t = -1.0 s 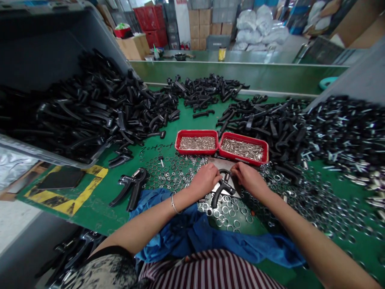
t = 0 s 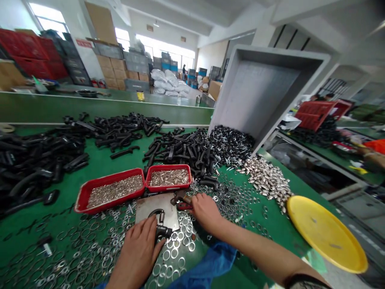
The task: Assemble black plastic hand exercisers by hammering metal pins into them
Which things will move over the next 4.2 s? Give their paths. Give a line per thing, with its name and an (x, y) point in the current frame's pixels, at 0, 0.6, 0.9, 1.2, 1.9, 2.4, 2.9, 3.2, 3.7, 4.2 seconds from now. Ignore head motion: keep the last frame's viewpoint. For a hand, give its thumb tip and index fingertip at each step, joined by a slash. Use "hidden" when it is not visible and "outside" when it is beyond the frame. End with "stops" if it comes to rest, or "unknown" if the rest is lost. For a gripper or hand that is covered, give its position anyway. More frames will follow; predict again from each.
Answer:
black hand exerciser: (159, 226) (155, 218) (155, 218) (154, 218) (148, 217) (154, 220) stops
wooden-handled hammer: (188, 201) (188, 205) (181, 209) (182, 216) (215, 211) stops
red-handled tool: (183, 206) (183, 206) (183, 206) (183, 206) (183, 206) (180, 207) (162, 196) (161, 196) (150, 199) (164, 196)
left hand: (160, 235)/(158, 221) (154, 228)/(156, 213) (154, 228)/(141, 205) (154, 226)/(139, 202) (140, 216)/(139, 205) (149, 229)/(145, 215) (151, 225)/(145, 214) (151, 225)/(145, 214) (151, 229)/(145, 214) (151, 230)/(145, 214)
right hand: (188, 208)/(192, 203) (181, 210)/(181, 208) (173, 214)/(172, 211) (174, 218)/(174, 217) (201, 207)/(203, 205) (185, 208)/(186, 205) (153, 200)/(158, 199) (152, 201)/(157, 200) (148, 197)/(149, 201) (157, 201)/(160, 200)

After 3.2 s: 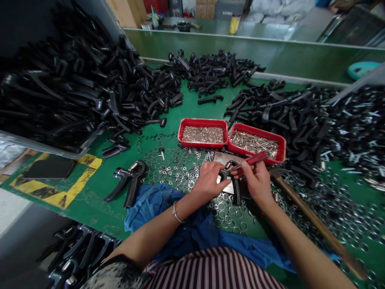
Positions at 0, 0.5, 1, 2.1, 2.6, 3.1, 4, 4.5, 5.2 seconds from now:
red-handled tool: (251, 161) (240, 159) (255, 164) (260, 183) stops
right hand: (243, 163)/(245, 163) (242, 157)/(237, 160) (247, 165)/(248, 165) (268, 190)/(260, 174) (262, 247)/(245, 237) (216, 136)/(217, 137) (215, 130)/(213, 131) (238, 175)/(237, 177) (233, 176)/(232, 175)

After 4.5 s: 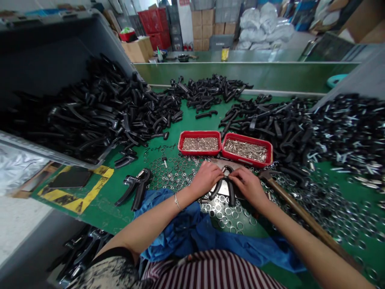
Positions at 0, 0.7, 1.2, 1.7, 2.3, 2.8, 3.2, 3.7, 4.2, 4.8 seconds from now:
wooden-handled hammer: (300, 210) (300, 210) (300, 210) (318, 224) (312, 222) (291, 221) (289, 220) (294, 224) (276, 199) (267, 203)
left hand: (225, 177)/(223, 177) (224, 176)/(221, 176) (224, 176)/(221, 176) (228, 180)/(227, 180) (229, 181)/(229, 181) (225, 177)/(224, 177) (228, 178)/(225, 179) (226, 180)/(226, 177) (196, 144)/(195, 144) (217, 158)/(221, 158)
right hand: (230, 177)/(230, 178) (227, 178)/(226, 178) (226, 179)/(225, 179) (260, 188)/(252, 184) (291, 201)/(282, 193) (272, 197)/(271, 186) (271, 196)/(271, 187) (278, 204)/(271, 204) (262, 199)/(259, 195) (257, 198)/(255, 203)

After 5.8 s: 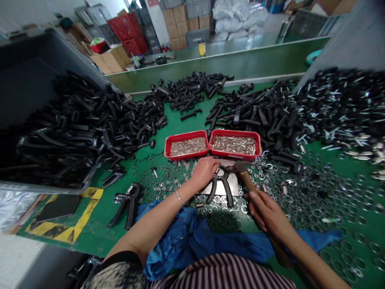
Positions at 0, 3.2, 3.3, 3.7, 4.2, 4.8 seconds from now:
black hand exerciser: (221, 181) (124, 205) stops
wooden-handled hammer: (259, 205) (257, 226) stops
black plastic handle piece: hidden (164, 182) (180, 180) (179, 178) (199, 178) (189, 169)
silver metal sleeve: hidden hidden hidden (215, 186) (215, 178) (229, 168)
left hand: (218, 165)/(220, 166) (167, 181)/(171, 177) (177, 180)/(184, 177) (178, 180)/(183, 174) (215, 179)/(216, 173) (186, 173)/(193, 162)

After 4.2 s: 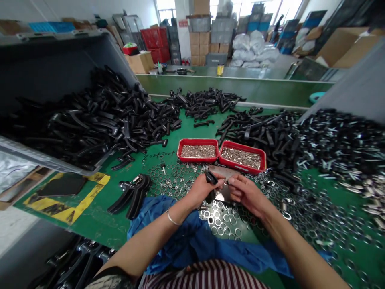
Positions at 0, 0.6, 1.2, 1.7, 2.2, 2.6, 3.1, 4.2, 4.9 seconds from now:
black plastic handle piece: (211, 180) (200, 171) (217, 179) (209, 199) (168, 180) (212, 174) (225, 184) (208, 178) (210, 181)
silver metal sleeve: (227, 182) (238, 176) (235, 176) (216, 181) (160, 168) (204, 166) (217, 173) (196, 161) (198, 162)
left hand: (226, 183)/(226, 179) (196, 175)/(204, 166) (226, 183)/(222, 175) (213, 183)/(216, 189) (169, 170)/(171, 174) (211, 168)/(213, 168) (224, 174)/(224, 176) (204, 162)/(206, 166) (207, 165)/(208, 167)
right hand: (231, 179)/(233, 183) (238, 177)/(237, 176) (233, 177)/(234, 173) (215, 177)/(213, 179) (192, 176)/(192, 177) (222, 170)/(219, 171) (225, 187)/(229, 184) (217, 168)/(214, 166) (217, 167)/(215, 164)

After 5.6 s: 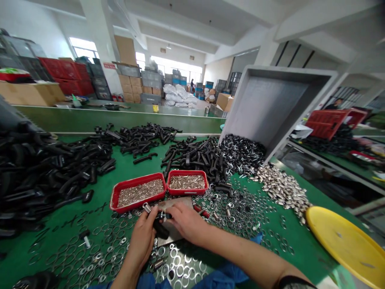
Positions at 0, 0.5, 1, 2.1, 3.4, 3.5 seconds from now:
black plastic handle piece: (161, 226) (163, 227) (167, 226) (174, 221) (174, 231) (177, 230)
silver metal sleeve: (147, 208) (153, 207) (155, 212) (160, 218) (160, 220) (164, 220)
left hand: (160, 208)/(161, 206) (164, 211)/(163, 208) (165, 213)/(165, 211) (167, 214)/(168, 213) (167, 220)/(169, 222) (170, 218)/(172, 221)
right hand: (166, 222)/(162, 212) (169, 220)/(171, 219) (170, 217)/(173, 230) (174, 219)/(172, 239) (171, 231)/(173, 244) (174, 231)/(177, 240)

